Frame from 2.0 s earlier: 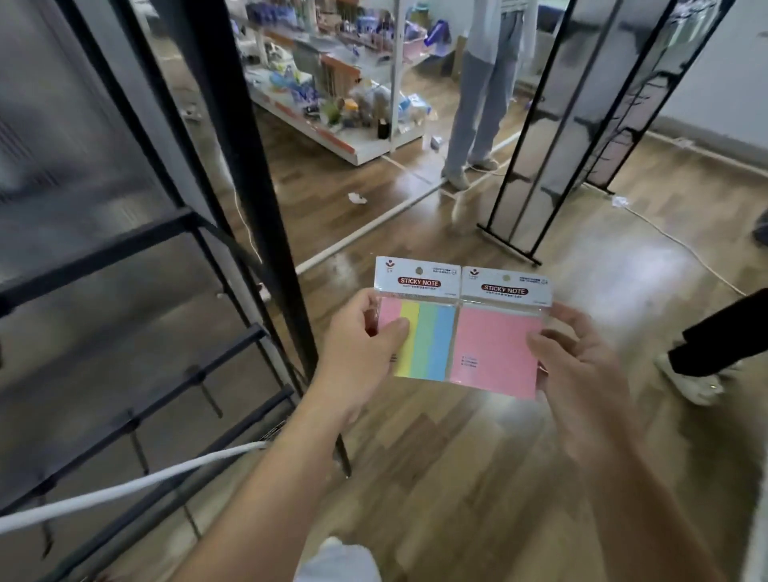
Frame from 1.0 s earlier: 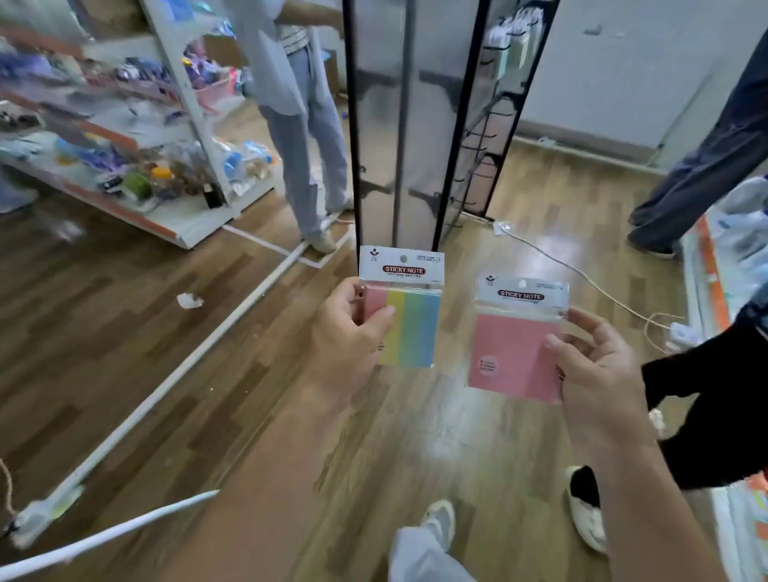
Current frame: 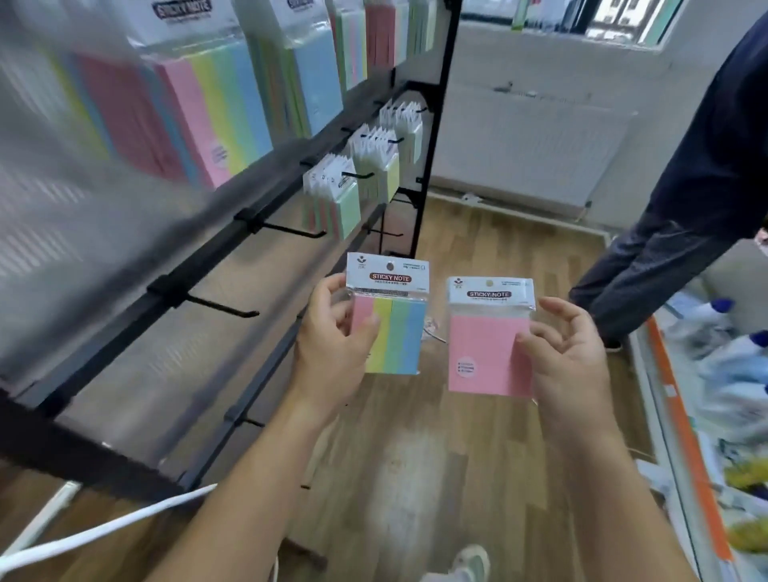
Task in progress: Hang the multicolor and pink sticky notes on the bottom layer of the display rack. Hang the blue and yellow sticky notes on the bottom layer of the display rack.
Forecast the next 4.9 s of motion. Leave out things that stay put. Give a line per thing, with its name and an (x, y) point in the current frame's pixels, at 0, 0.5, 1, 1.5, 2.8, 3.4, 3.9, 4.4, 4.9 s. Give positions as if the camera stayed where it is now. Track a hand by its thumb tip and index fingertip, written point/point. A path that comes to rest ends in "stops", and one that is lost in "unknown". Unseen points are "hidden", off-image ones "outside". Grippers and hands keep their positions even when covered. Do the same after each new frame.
multicolor striped sticky note pack: (389, 316) (404, 237) (391, 233) (393, 246) (360, 205) (350, 202) stops
pink sticky note pack: (490, 338) (465, 211) (426, 202) (422, 208) (400, 170) (401, 168) (407, 169) (416, 140) hidden
left hand: (373, 310)/(358, 278) (401, 231)/(408, 198) (385, 219)/(389, 189) (391, 225)/(385, 207) (360, 196)/(349, 160) (344, 188)/(323, 168) (345, 194)/(321, 173) (367, 204)/(338, 189) (398, 372)/(357, 399)
right hand: (520, 330)/(535, 299) (481, 203)/(471, 187) (429, 188)/(418, 181) (410, 191)/(407, 187) (405, 156)/(387, 138) (401, 151)/(389, 130) (402, 144)/(387, 135) (410, 133)/(396, 113) (393, 300)/(351, 309)

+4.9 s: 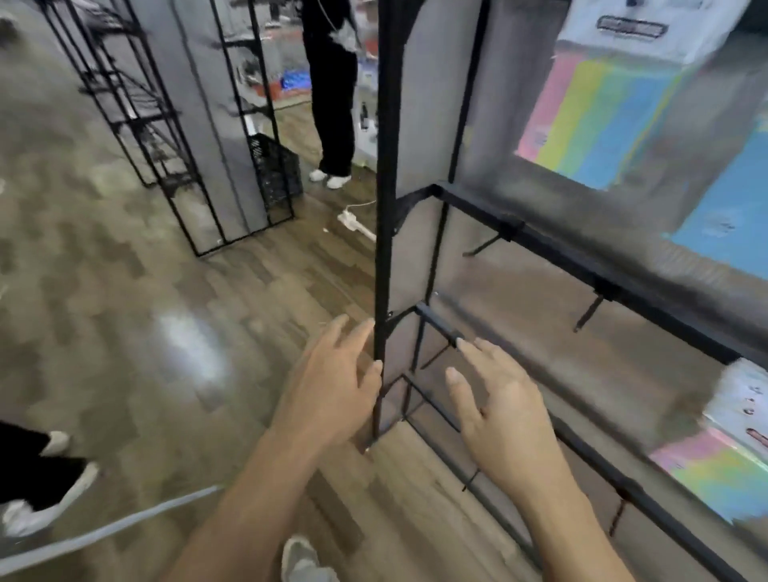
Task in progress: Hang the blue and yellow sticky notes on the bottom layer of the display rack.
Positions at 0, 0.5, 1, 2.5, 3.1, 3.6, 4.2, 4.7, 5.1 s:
blue sticky note pack: hidden hidden hidden (72, 13) (72, 13) (72, 11) (67, 10) outside (37, 8)
yellow sticky note pack: hidden hidden hidden (83, 19) (83, 19) (83, 19) (56, 11) outside (29, 11)
left hand: (377, 351)/(368, 306) (175, 249)/(173, 235) (114, 141)/(101, 128) (11, 28)/(5, 21) (35, 11)/(36, 5) (70, 13)/(70, 12) (62, 10)/(63, 13) outside (36, 6)/(36, 4)
right hand: (450, 367)/(456, 331) (226, 223)/(239, 208) (159, 123)/(167, 116) (37, 23)/(47, 19) (60, 15)/(78, 11) (81, 18)/(84, 19) (58, 12)/(52, 9) outside (28, 9)/(28, 9)

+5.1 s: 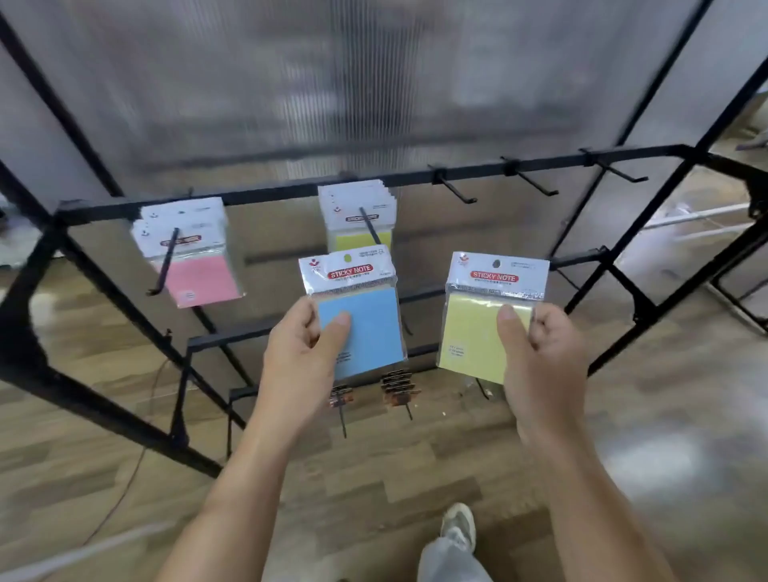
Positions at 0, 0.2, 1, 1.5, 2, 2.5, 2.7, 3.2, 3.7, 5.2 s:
blue sticky note pack: (358, 314) (477, 303) outside outside outside outside outside outside outside outside
yellow sticky note pack: (487, 319) (591, 328) outside outside outside outside outside outside outside outside
left hand: (342, 313)/(352, 302) (466, 298)/(478, 287) outside outside outside outside outside outside outside outside
right hand: (504, 311)/(501, 312) (610, 321)/(607, 314) outside outside outside outside outside outside outside outside

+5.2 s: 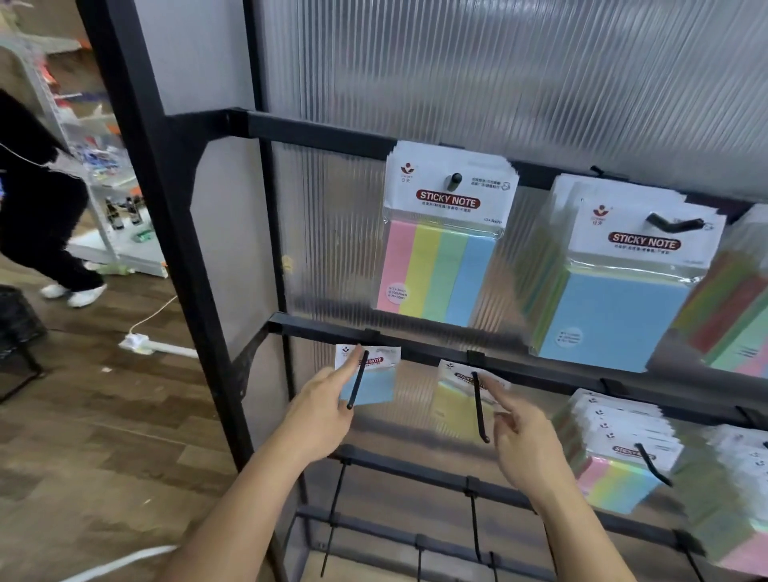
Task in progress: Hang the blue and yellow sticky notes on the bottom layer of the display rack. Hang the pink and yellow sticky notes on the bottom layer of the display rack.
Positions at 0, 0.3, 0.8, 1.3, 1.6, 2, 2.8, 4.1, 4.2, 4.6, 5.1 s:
left hand: (354, 403)/(358, 337) (341, 394)/(342, 337) (98, 571)/(58, 513) outside outside outside outside outside outside outside outside
right hand: (503, 418)/(477, 375) (492, 400)/(474, 358) (186, 535)/(178, 469) outside outside outside outside outside outside outside outside

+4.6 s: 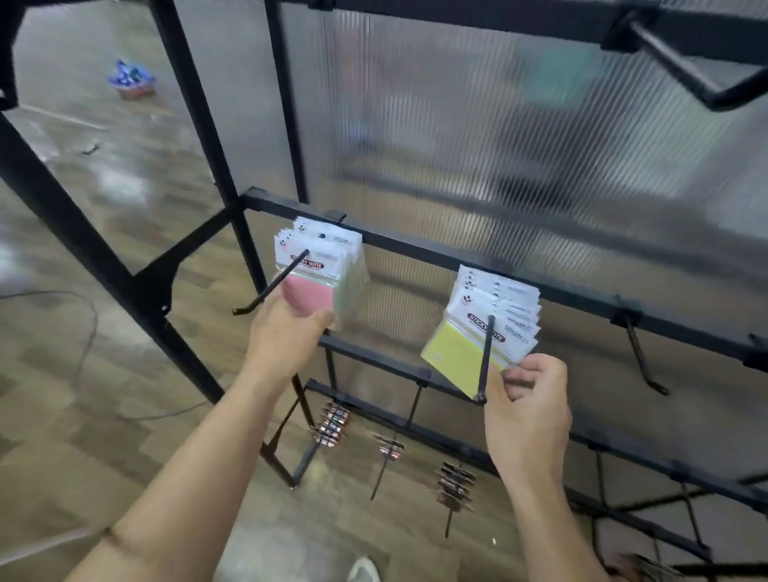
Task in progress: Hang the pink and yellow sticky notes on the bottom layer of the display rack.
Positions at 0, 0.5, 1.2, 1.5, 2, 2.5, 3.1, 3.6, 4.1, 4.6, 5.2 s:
pink sticky note pack: (308, 284) (324, 293) (228, 384) (341, 445) outside outside hidden hidden hidden hidden hidden
yellow sticky note pack: (472, 346) (463, 375) (390, 448) (511, 573) outside hidden hidden hidden hidden hidden hidden
left hand: (329, 310)/(312, 282) (308, 314)/(291, 318) (199, 367)/(205, 356) (325, 422)/(330, 426) outside outside unknown
right hand: (486, 363)/(515, 358) (472, 382)/(467, 373) (384, 461)/(385, 457) outside outside unknown

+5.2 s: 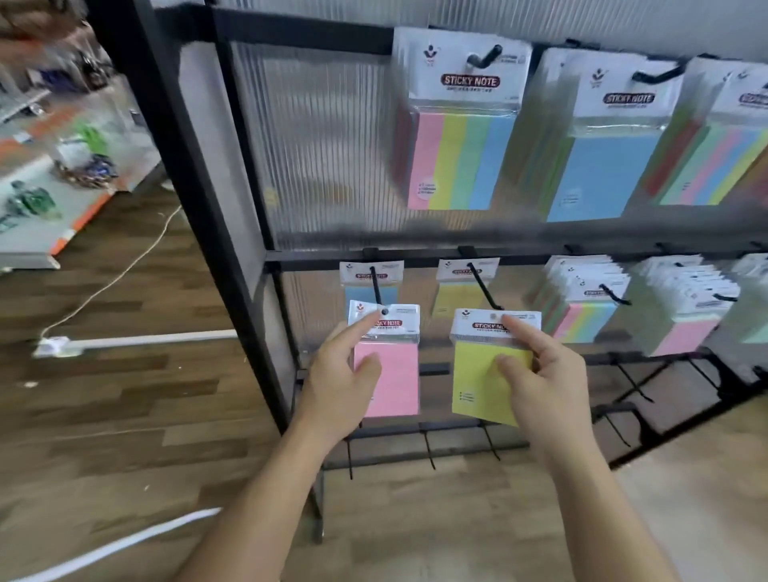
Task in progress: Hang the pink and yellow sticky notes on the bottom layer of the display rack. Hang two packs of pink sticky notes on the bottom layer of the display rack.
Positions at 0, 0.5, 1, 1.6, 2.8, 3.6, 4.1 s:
pink sticky note pack: (388, 362) (390, 353) (388, 324) (383, 291) hidden hidden hidden
yellow sticky note pack: (491, 367) (501, 354) (483, 326) (465, 289) hidden hidden hidden
left hand: (369, 354)/(381, 308) (379, 346)/(377, 300) (383, 344)/(369, 290) (377, 315)/(358, 270) outside unknown
right hand: (506, 357)/(499, 315) (515, 338)/(512, 303) (504, 318)/(484, 287) (498, 307)/(487, 261) outside outside unknown

